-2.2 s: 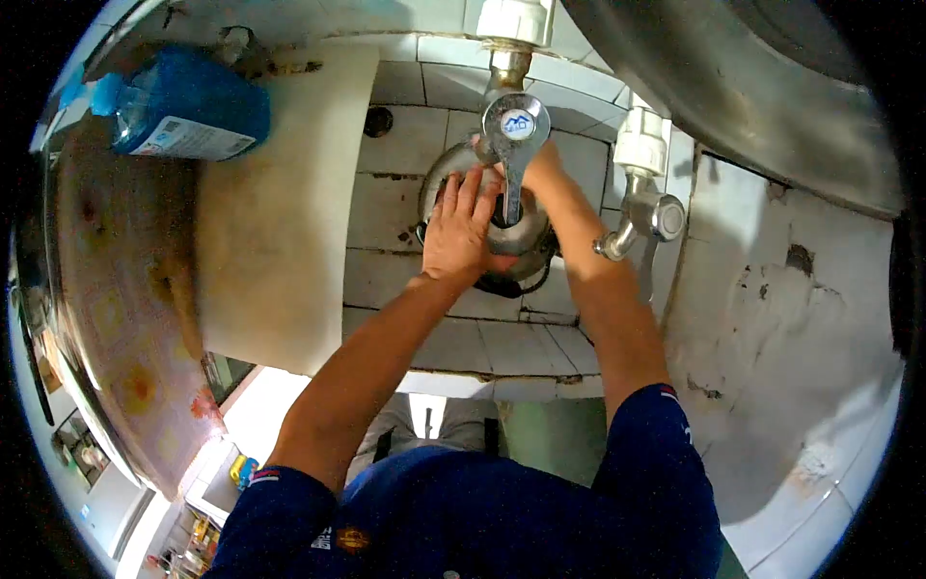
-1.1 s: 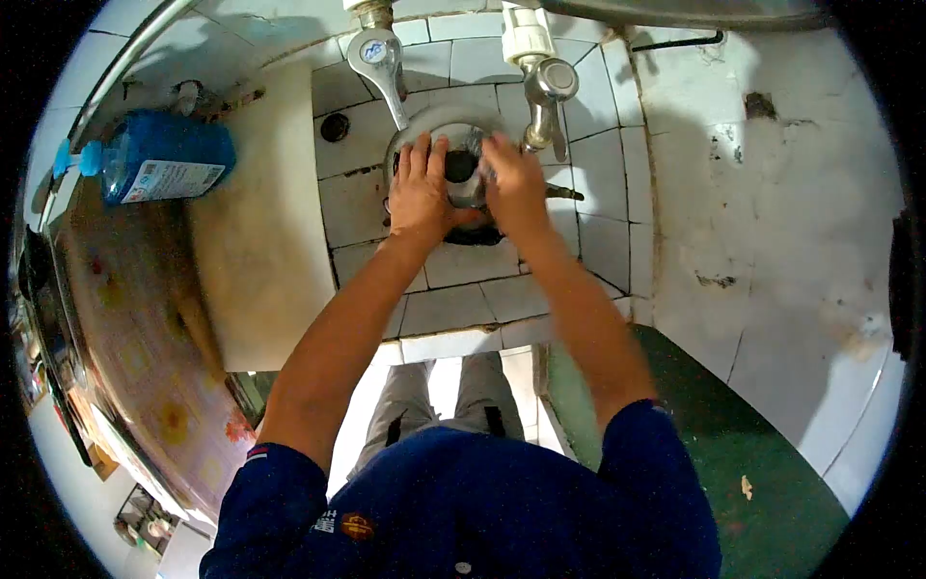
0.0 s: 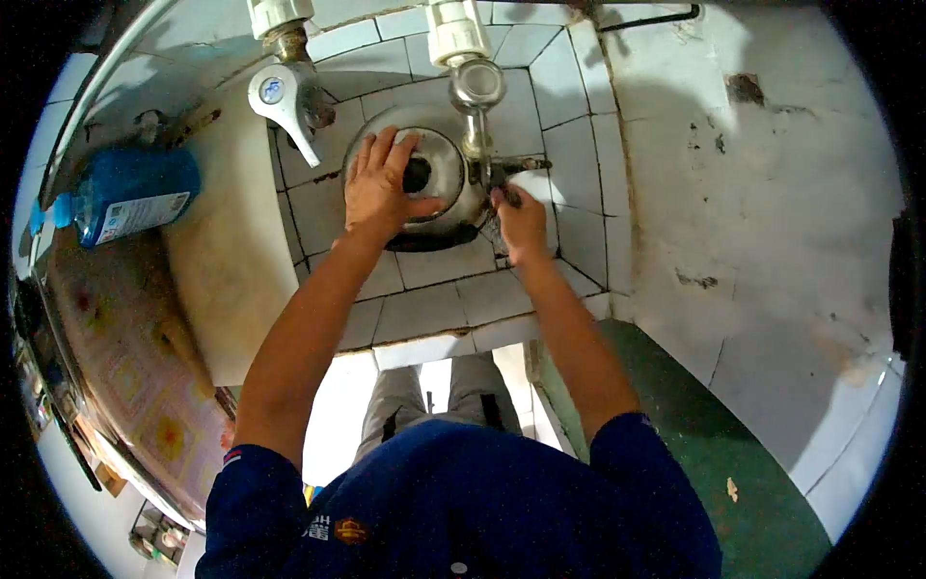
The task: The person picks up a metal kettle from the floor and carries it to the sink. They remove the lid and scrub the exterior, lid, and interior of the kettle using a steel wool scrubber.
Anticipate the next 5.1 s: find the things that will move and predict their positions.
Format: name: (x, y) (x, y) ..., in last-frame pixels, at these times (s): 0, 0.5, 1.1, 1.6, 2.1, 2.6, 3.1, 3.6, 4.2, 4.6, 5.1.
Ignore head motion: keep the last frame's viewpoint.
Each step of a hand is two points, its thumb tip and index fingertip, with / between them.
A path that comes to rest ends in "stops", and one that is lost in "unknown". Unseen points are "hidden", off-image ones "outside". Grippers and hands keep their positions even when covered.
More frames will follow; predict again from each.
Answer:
steel kettle with black handle: (420, 177) (413, 179) (431, 183) (440, 179) (440, 183) (399, 183) stops
round steel kettle lid with black knob: (420, 172) (413, 175) (435, 177) (437, 177) (438, 177) (428, 183) (413, 235) (326, 372) (307, 405) (288, 485) (292, 486)
steel wool scrubber: (505, 198) (493, 211) (502, 184) (460, 210) (494, 173) (497, 188) (509, 262) (383, 427) (320, 521) (346, 522) (353, 519)
left hand: (434, 205)/(415, 137) (431, 196)/(404, 137) (402, 223)/(372, 157) (437, 224)/(425, 148) (442, 211)/(428, 156) (433, 199)/(418, 164) (394, 238)/(385, 223) (320, 364)/(290, 349) (260, 392)/(310, 370) (287, 497)/(221, 413) (276, 499)/(197, 378)
right hand: (492, 191)/(501, 186) (501, 175)/(489, 176) (486, 180)/(508, 155) (463, 221)/(467, 182) (489, 194)/(504, 162) (490, 204)/(507, 177) (511, 272)/(526, 235) (352, 440)/(376, 379) (308, 520)/(315, 513) (311, 526)/(320, 498) (330, 522)/(326, 494)

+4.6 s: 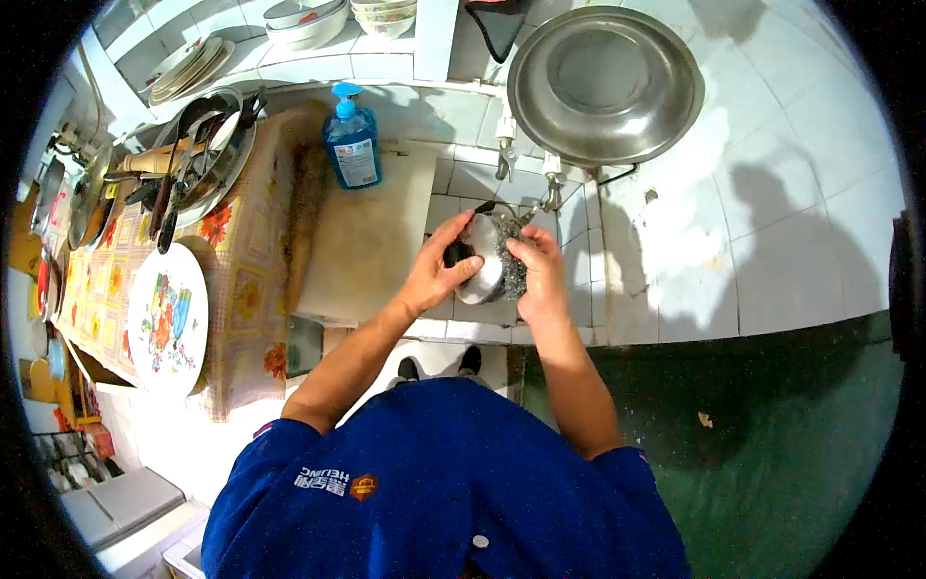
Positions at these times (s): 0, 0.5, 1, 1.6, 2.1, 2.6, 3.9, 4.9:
round steel kettle lid with black knob: (476, 258) (491, 244) (502, 255) (469, 254) (457, 254) (453, 246) (432, 251) (365, 217)
steel wool scrubber: (512, 262) (519, 257) (531, 257) (493, 265) (484, 263) (479, 266) (507, 248) (490, 237)
left hand: (478, 257)/(469, 215) (496, 234)/(478, 196) (517, 274)/(497, 216) (459, 235)/(453, 207) (453, 258)/(438, 204) (455, 259)/(444, 193) (412, 230)/(449, 231) (363, 243)/(364, 229)
right hand: (510, 243)/(522, 230) (513, 250)/(525, 229) (519, 245)/(525, 227) (485, 256)/(497, 233) (477, 253)/(488, 233) (478, 247)/(486, 228) (506, 235)/(510, 227) (489, 241)/(491, 232)

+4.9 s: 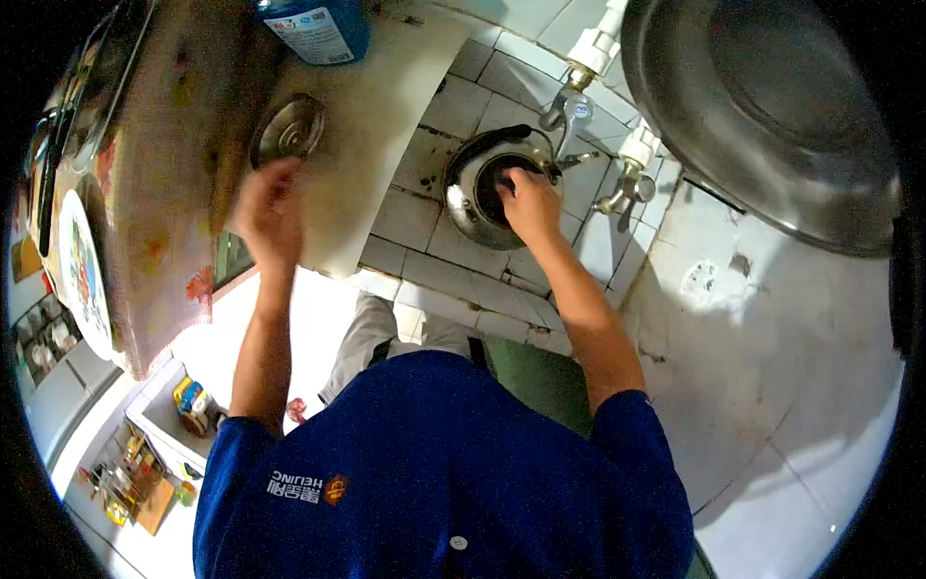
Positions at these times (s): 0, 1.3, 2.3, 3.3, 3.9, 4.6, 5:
steel wool scrubber: (505, 181) (489, 213) (490, 167) (481, 168) (481, 169) (515, 162) (504, 163)
left hand: (287, 183)/(290, 162) (462, 187)/(452, 194) (459, 189)/(446, 191) (486, 214)/(479, 202) (487, 197)/(455, 156) (489, 198)/(464, 156) (494, 198)/(469, 156)
right hand: (501, 187)/(510, 173) (482, 227)/(479, 194) (478, 171)/(483, 162) (472, 184)/(483, 157) (495, 185)/(483, 158) (527, 169)/(522, 150) (520, 171)/(506, 156)

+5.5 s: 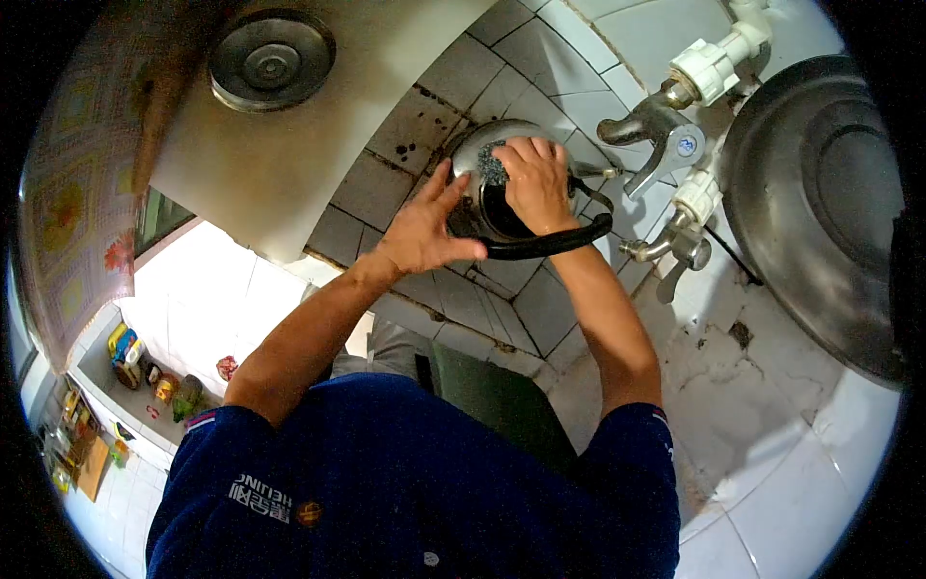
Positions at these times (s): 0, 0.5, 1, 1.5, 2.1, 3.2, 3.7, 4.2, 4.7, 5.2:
steel kettle with black handle: (509, 185) (510, 197) (517, 200) (516, 200) (522, 201) (521, 203) (527, 203) (530, 218) (527, 215) (523, 207)
steel wool scrubber: (493, 164) (497, 184) (498, 224) (490, 201) (495, 223) (507, 239) (515, 233) (565, 252) (549, 246) (567, 191)
left hand: (483, 256)/(464, 177) (478, 181)/(463, 153) (479, 173)/(482, 139) (477, 169)/(477, 140) (478, 176)/(475, 147) (477, 177)/(473, 145) (477, 179)/(479, 143) (468, 200)/(506, 181) (480, 238)/(481, 226) (480, 237)/(485, 228)
right hand: (512, 170)/(498, 154) (497, 200)/(490, 198) (498, 236)/(519, 214) (488, 221)/(501, 199) (490, 240)/(510, 218) (512, 267)/(522, 228) (530, 259)/(531, 252) (551, 275)/(561, 265) (531, 251)/(539, 259) (549, 215)/(558, 215)

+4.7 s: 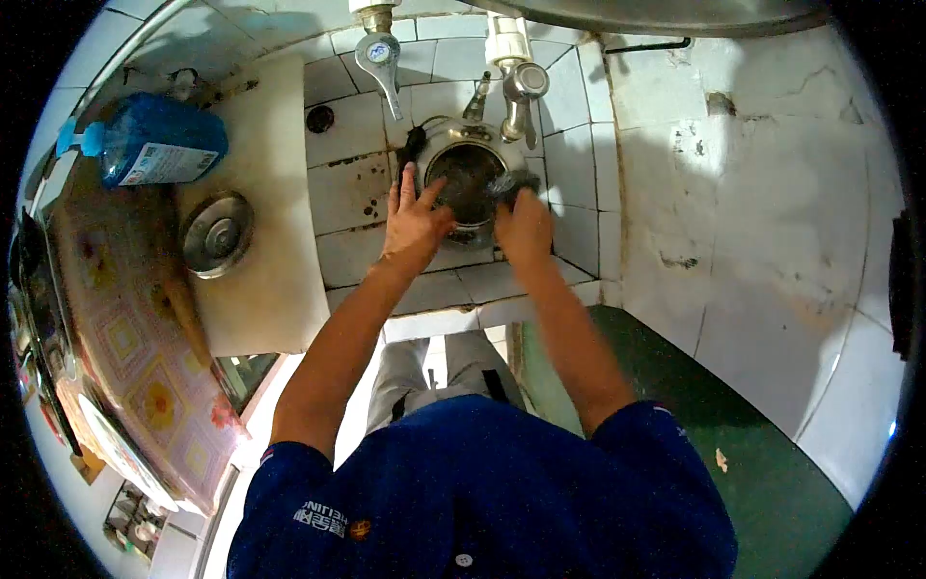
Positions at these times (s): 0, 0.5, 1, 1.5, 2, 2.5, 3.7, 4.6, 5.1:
steel kettle with black handle: (466, 181) (460, 178) (460, 180) (456, 174) stops
steel wool scrubber: (512, 187) (488, 135) (507, 164) hidden hidden hidden hidden hidden hidden
right hand: (501, 202)/(514, 203) (493, 164)/(499, 158) (504, 186)/(511, 180) (469, 204)/(461, 197) (456, 205)/(447, 199) (462, 195)/(452, 187) (459, 199)/(448, 190) (452, 211)/(440, 198) (459, 191)/(449, 179)

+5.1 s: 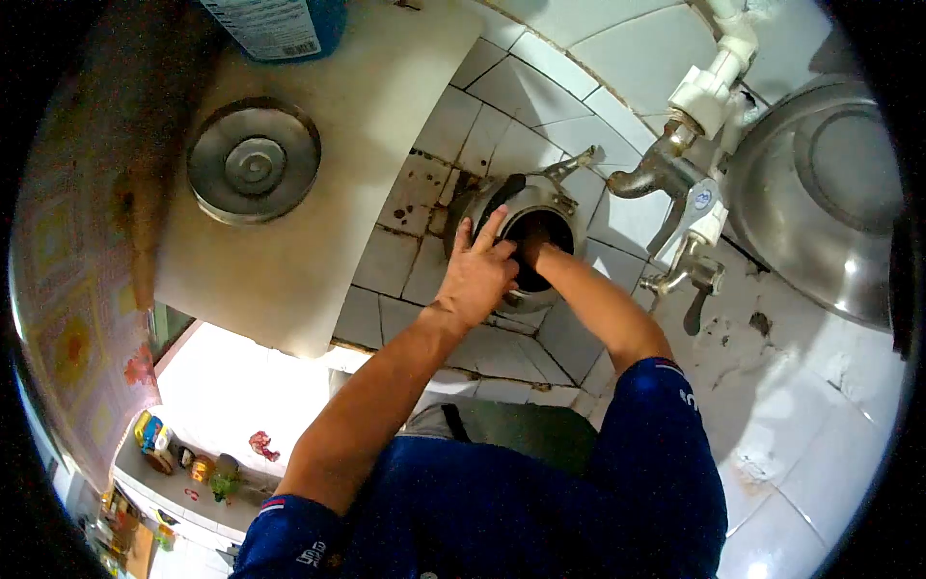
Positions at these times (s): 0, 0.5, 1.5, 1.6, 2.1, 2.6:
steel kettle with black handle: (527, 243) (525, 242) (530, 242) (527, 241) (527, 247) (537, 280)
left hand: (508, 287)/(506, 276) (508, 284)/(506, 275) (510, 282)/(506, 273) (509, 288)/(512, 270) (489, 284)/(504, 266) (479, 327)/(499, 310)
right hand: (497, 246)/(489, 226) (505, 237)/(500, 217) (474, 264)/(467, 239) (476, 260)/(470, 235) (508, 256)/(504, 229) (530, 317)/(521, 289)

